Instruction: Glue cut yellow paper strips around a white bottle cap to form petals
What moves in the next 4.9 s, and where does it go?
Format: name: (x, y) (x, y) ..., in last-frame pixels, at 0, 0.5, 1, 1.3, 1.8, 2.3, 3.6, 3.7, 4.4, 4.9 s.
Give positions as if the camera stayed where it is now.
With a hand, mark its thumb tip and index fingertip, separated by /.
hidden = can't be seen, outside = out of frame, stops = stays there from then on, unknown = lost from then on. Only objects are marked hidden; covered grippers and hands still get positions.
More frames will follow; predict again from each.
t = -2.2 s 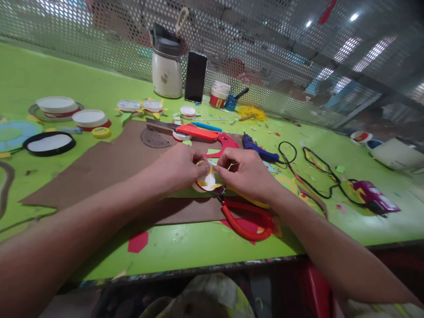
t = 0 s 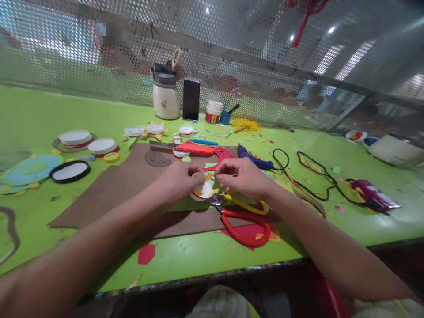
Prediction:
white bottle cap with yellow paper petals: (205, 189) (207, 189) (206, 190) (205, 186) (196, 166) (210, 157) (121, 75) (125, 76) (140, 96) (13, 38)
left hand: (208, 180)/(208, 185) (208, 181)/(213, 183) (213, 182)/(212, 185) (212, 177)/(209, 181) (203, 158)/(199, 159) (200, 168)/(211, 145) (117, 82)/(107, 63) (126, 87)/(114, 65) (139, 99)/(133, 92) outside/(8, 36)
right hand: (218, 179)/(216, 180) (214, 177)/(215, 181) (213, 177)/(214, 182) (215, 162)/(218, 173) (204, 170)/(206, 178) (219, 155)/(216, 164) outside/(383, 59) outside (239, 150)/(239, 154) (254, 135)/(250, 144)

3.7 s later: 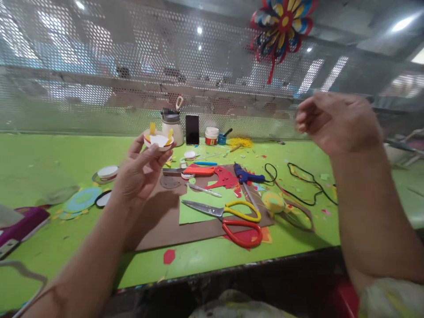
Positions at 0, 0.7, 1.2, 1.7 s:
white bottle cap with yellow paper petals: (159, 140) (165, 147) (106, 131) (143, 145)
left hand: (160, 147)/(153, 135) (165, 149)/(161, 145) (101, 136)/(103, 130) (136, 146)/(137, 144)
right hand: (315, 95)/(308, 109) (234, 170)/(235, 173) (244, 158)/(243, 164) (198, 175)/(199, 168)

